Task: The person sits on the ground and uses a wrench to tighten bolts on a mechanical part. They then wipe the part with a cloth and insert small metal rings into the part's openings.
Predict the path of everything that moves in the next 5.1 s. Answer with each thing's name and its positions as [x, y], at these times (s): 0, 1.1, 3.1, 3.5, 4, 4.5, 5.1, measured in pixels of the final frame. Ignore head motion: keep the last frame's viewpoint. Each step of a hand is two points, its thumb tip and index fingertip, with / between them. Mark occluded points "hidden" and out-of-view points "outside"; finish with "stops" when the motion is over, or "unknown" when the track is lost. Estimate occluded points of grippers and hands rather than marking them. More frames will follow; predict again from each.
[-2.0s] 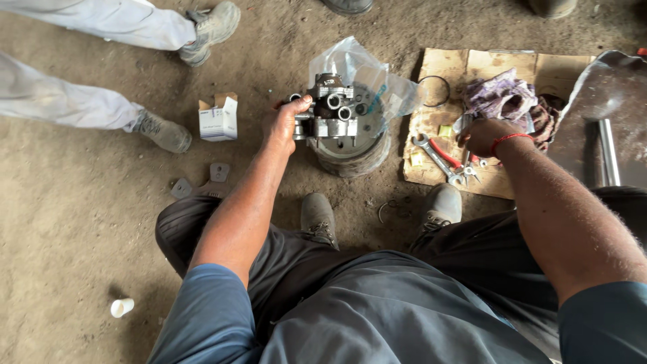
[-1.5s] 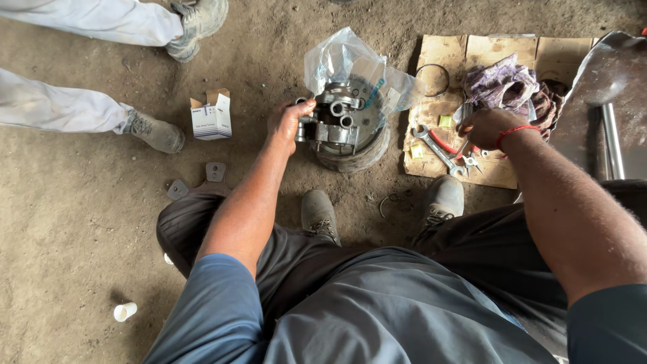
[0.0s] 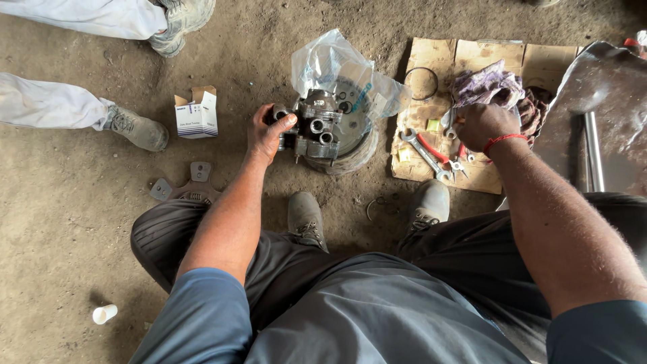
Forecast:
metal pump housing with ports: [313, 126] [315, 124] [266, 138] [266, 138] [284, 162] [288, 151] [294, 134]
purple patterned cloth: [487, 88] [487, 88] [361, 54] [287, 19] [308, 124] [369, 171] [335, 162]
left hand: [292, 118]/[284, 110] [299, 115]/[288, 110] [248, 79]/[304, 36] [240, 90]/[273, 58] [288, 112]/[290, 108] [285, 106]/[284, 104] [301, 108]/[276, 110]
right hand: [455, 126]/[460, 122] [439, 145]/[439, 129] unknown

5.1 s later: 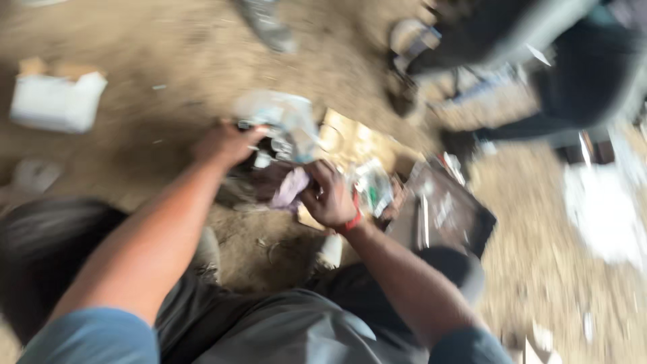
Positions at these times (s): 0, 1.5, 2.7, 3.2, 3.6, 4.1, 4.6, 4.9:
metal pump housing with ports: [259, 152] [273, 154] [320, 161] [320, 161] [274, 156] [273, 161] [273, 163] [268, 170]
purple patterned cloth: [287, 188] [294, 164] [290, 99] [339, 112] [267, 177] [297, 137] [301, 129] [259, 134]
left hand: [266, 128]/[226, 121] [286, 176]/[284, 138] [280, 71]/[285, 80] [313, 152]/[333, 136] [255, 138]/[236, 135] [248, 141]/[240, 140] [250, 143]/[235, 139] [242, 144]/[235, 138]
right hand: [312, 193]/[305, 171] [316, 150]/[316, 138] [309, 158]/[299, 124] [339, 104]/[326, 102] [258, 191]/[258, 173] [297, 141]/[301, 113] [294, 114]/[291, 117] [255, 132]/[257, 124]

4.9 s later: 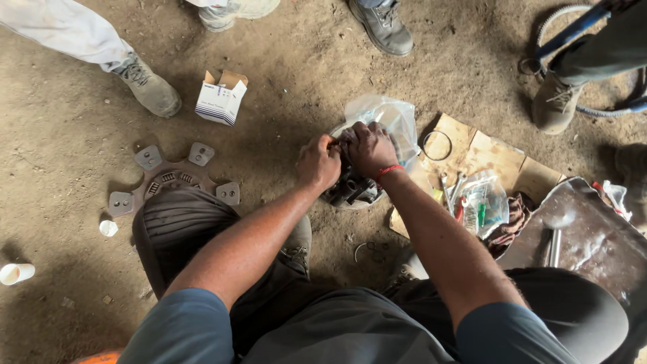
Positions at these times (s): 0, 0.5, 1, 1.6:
metal pump housing with ports: [350, 177] [348, 172] [359, 174] [369, 167]
purple patterned cloth: [354, 140] [396, 130] [433, 223] [373, 210]
right hand: [350, 137]/[354, 129] [396, 137]/[404, 124] [413, 205]/[412, 198] [366, 195]/[381, 179]

